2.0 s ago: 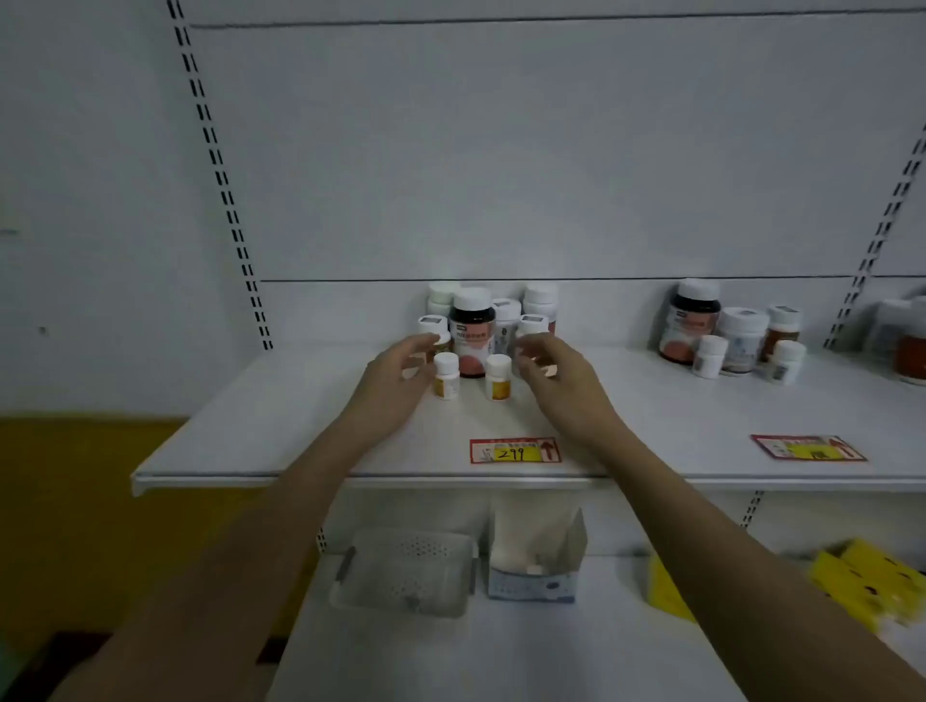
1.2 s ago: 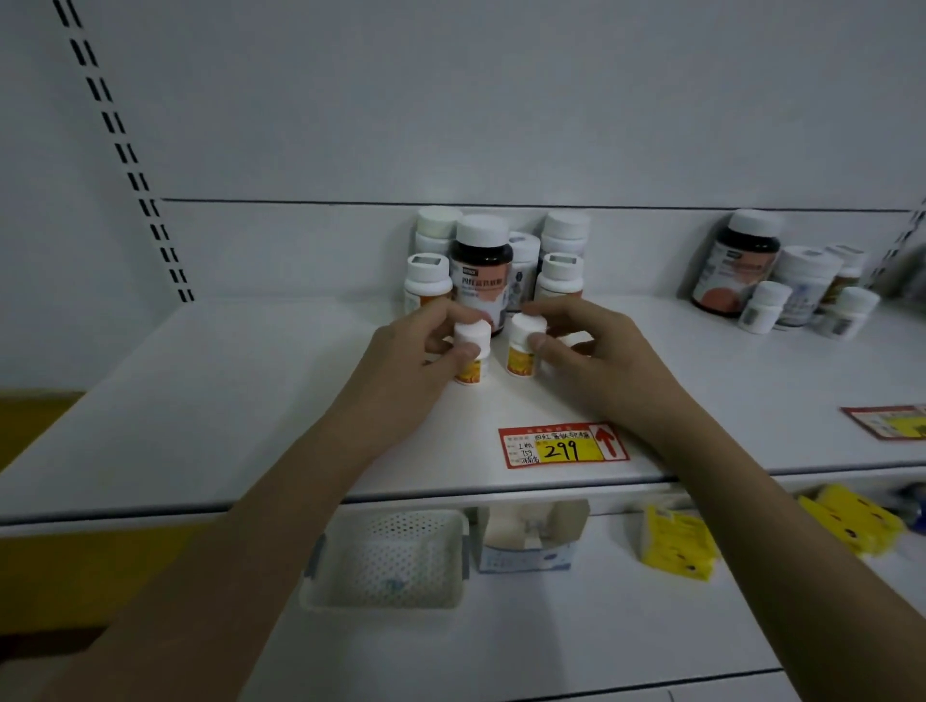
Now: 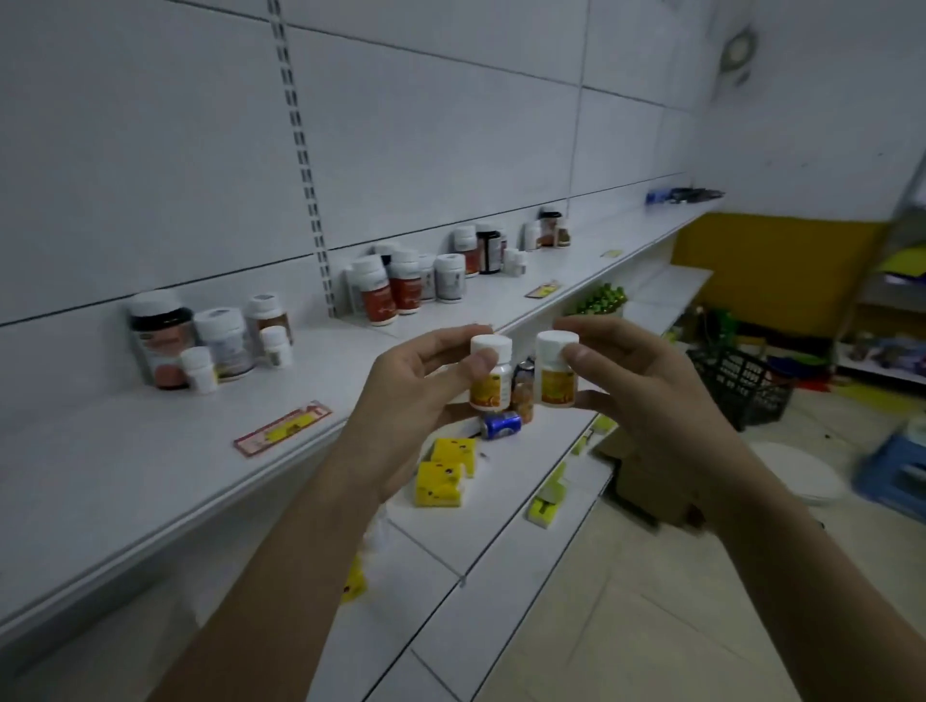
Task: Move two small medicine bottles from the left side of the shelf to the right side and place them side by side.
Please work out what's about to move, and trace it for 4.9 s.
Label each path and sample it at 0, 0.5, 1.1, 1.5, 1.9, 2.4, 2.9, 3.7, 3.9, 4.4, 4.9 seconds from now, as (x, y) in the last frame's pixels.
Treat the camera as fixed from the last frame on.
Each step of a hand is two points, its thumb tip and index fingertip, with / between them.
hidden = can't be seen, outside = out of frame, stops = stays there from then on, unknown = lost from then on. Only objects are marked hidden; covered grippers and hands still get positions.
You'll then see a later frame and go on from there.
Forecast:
small white bottle with yellow label: (491, 372) (663, 315) (711, 261) (740, 240) (673, 230) (606, 224) (593, 240) (590, 246) stops
small white bottle with yellow label: (557, 368) (706, 318) (741, 268) (755, 255) (691, 238) (607, 228) (589, 239) (586, 249) stops
left hand: (487, 360)/(489, 334) (665, 304)/(662, 295) (712, 253)/(711, 248) (743, 232)/(739, 228) (676, 222)/(668, 219) (608, 219)/(601, 213) (596, 236)/(590, 228) (597, 244)/(587, 233) (599, 244)/(590, 232) (597, 237)/(589, 226) (592, 207)/(585, 215)
right hand: (575, 349)/(553, 323) (723, 303)/(708, 293) (751, 256)/(743, 248) (766, 242)/(757, 236) (700, 225)/(692, 220) (615, 217)/(606, 213) (600, 228)/(593, 221) (600, 237)/(596, 230) (601, 237)/(595, 230) (600, 231)/(593, 228) (602, 200)/(600, 207)

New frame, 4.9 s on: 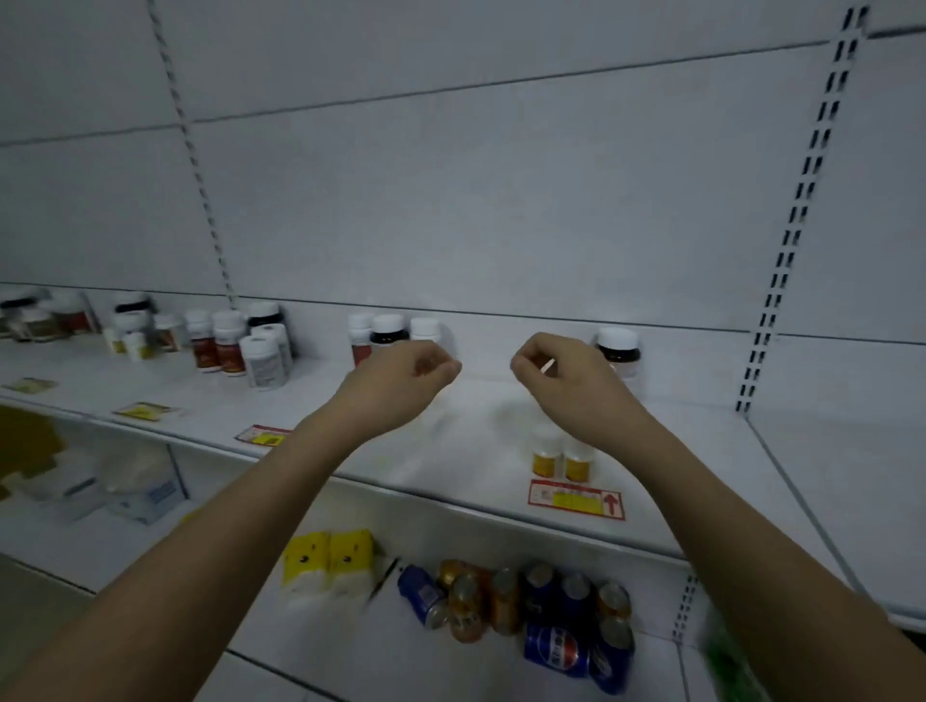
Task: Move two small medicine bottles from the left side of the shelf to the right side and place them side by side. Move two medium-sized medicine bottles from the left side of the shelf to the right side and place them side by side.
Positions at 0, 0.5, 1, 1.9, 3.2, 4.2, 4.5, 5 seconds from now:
white bottle with orange and green label: hidden (1, 322) (1, 322) (1, 322) (1, 322) outside outside outside
white bottle with orange and green label: hidden (44, 324) (44, 324) (44, 324) (44, 324) (8, 325) (5, 322) outside
left hand: (456, 360)/(456, 371) (148, 410)/(149, 420) outside outside (9, 308)/(10, 298) outside outside outside
right hand: (515, 358)/(512, 373) (141, 410)/(157, 428) outside outside (41, 304)/(34, 300) outside/(7, 312) outside/(9, 305) outside

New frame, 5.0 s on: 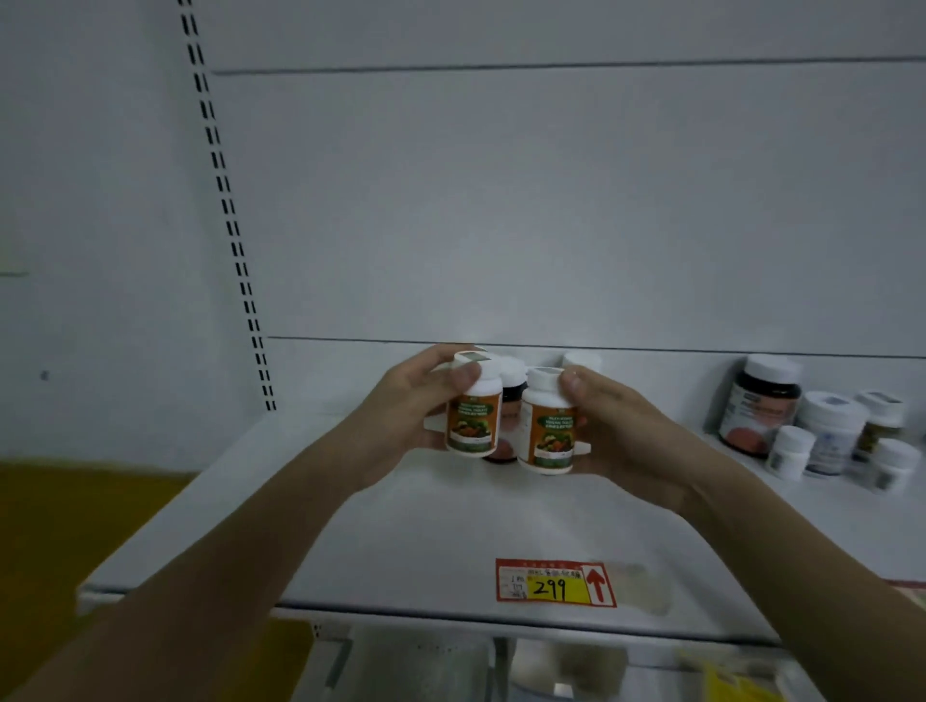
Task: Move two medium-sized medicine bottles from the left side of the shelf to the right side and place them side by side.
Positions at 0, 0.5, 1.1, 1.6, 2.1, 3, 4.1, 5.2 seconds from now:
white bottle with orange and green label: (473, 405) (592, 480) outside hidden outside outside outside outside
white bottle with orange and green label: (548, 421) (711, 500) hidden hidden outside outside outside outside
left hand: (480, 366)/(491, 353) (602, 443)/(612, 401) outside unknown
right hand: (555, 373)/(525, 378) (743, 441)/(693, 414) unknown

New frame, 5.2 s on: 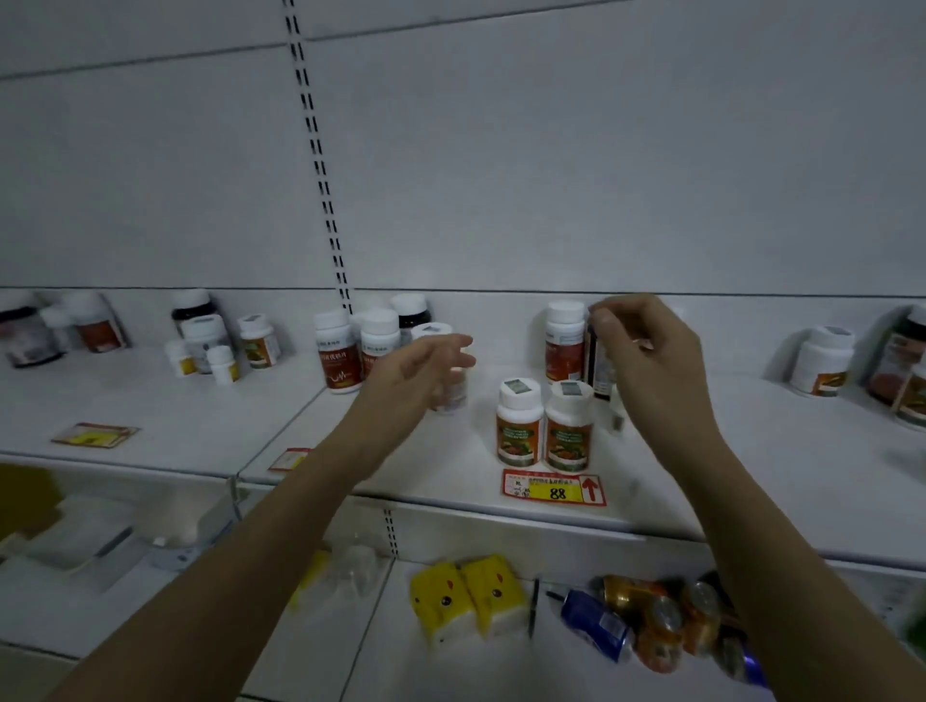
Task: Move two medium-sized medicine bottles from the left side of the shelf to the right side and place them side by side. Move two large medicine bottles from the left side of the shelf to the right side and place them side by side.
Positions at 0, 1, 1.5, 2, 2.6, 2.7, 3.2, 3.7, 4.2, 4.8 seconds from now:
large dark bottle with pink label: (25, 331) (25, 331) (25, 331) (25, 331) (25, 331) (7, 332) outside outside outside outside
white bottle with red label: (94, 323) (94, 323) (94, 323) (94, 323) (94, 323) (94, 323) (70, 311) outside outside outside
left hand: (453, 343)/(473, 340) outside outside outside (4, 313)/(18, 293) outside outside outside outside outside
right hand: (603, 312)/(592, 308) outside outside (6, 266)/(12, 275) (80, 304)/(102, 292) (80, 303)/(106, 292) (63, 287)/(78, 279) outside outside outside

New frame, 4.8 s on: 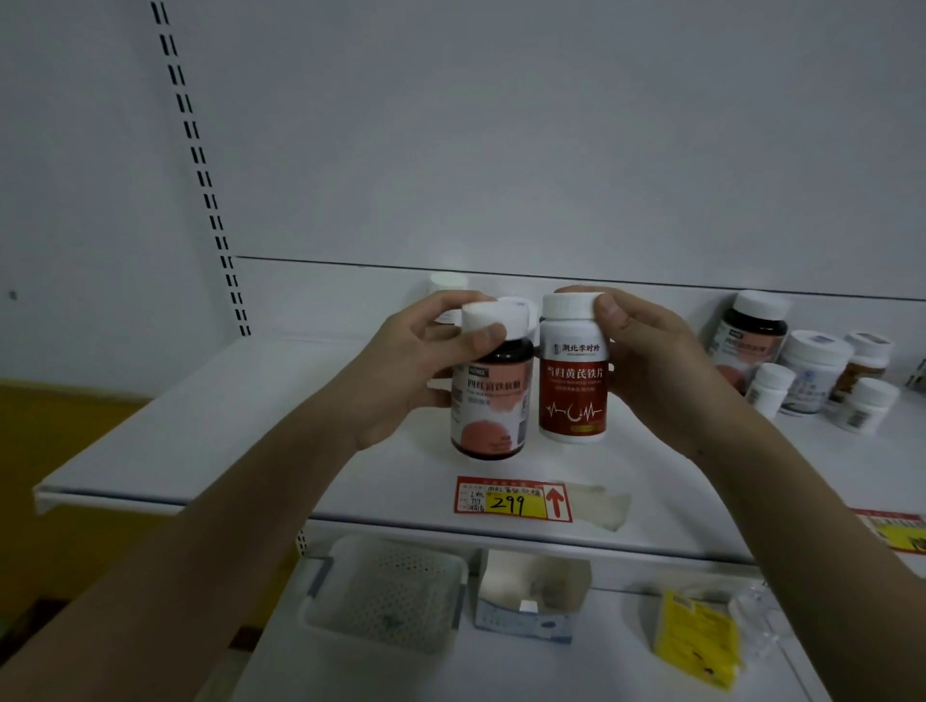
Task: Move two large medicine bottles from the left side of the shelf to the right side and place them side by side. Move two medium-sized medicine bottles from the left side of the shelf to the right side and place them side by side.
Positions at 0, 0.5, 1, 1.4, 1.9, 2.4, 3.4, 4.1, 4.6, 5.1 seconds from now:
large dark bottle with pink label: (492, 381) (488, 400) stops
white bottle with red label: (573, 366) (583, 386) (582, 320) (613, 245) (853, 297) outside outside outside outside outside
left hand: (497, 334)/(499, 305) (495, 372)/(494, 324) (460, 236)/(461, 225) (622, 228)/(598, 168) (874, 336)/(814, 211) outside outside outside outside (567, 285)/(518, 301)
right hand: (602, 304)/(556, 300) (609, 324)/(568, 316) (599, 269)/(585, 258) (654, 170)/(607, 175) outside/(900, 144) unknown

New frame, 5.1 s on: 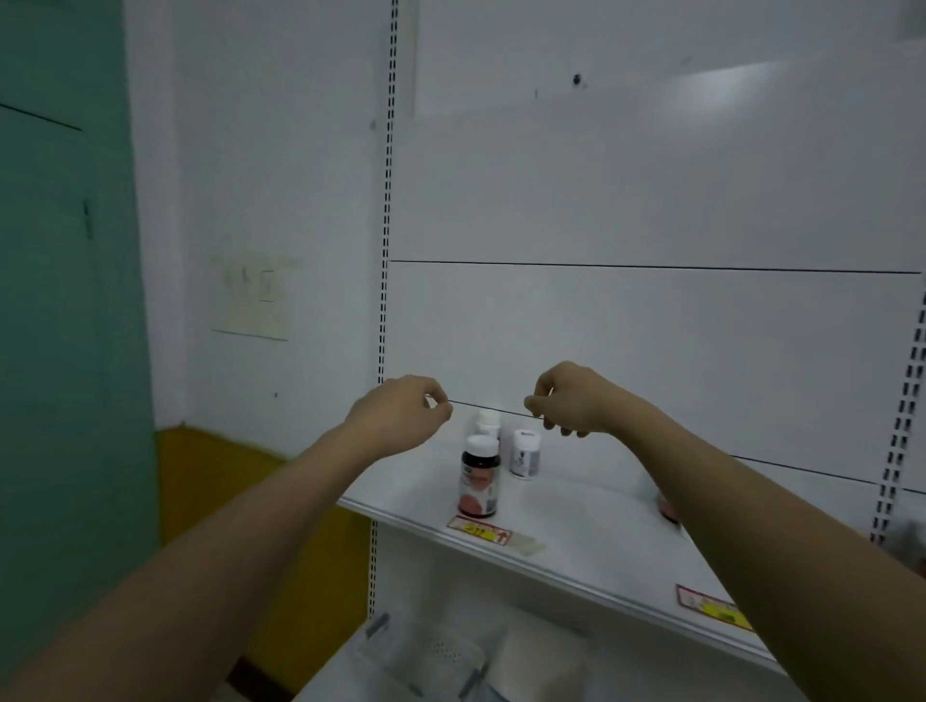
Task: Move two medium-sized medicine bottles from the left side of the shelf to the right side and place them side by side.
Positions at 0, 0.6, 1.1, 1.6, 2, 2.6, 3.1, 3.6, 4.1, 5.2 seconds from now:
white bottle with red label: (489, 427) (489, 427) (483, 435) (482, 434) (485, 434) (468, 369) (546, 394) (671, 466) (635, 463) (729, 437)
white jar with pale label: (524, 453) (524, 453) (521, 450) (521, 450) (519, 445) (508, 375) (604, 418) (763, 473) (697, 527) (681, 531)
left hand: (450, 401)/(447, 406) (466, 411)/(476, 402) (488, 421)/(489, 411) (489, 425)/(495, 411) (493, 424)/(496, 408) (473, 339)/(477, 333) (561, 357)/(563, 345) (692, 423)/(674, 406) (650, 431)/(637, 416) (741, 403)/(717, 362)
right hand: (530, 401)/(540, 417) (519, 423)/(532, 426) (517, 440)/(528, 434) (517, 444)/(526, 435) (515, 440)/(526, 431) (530, 356)/(513, 352) (622, 382)/(609, 396) (769, 422)/(737, 427) (685, 517)/(681, 492) (733, 463)/(741, 441)

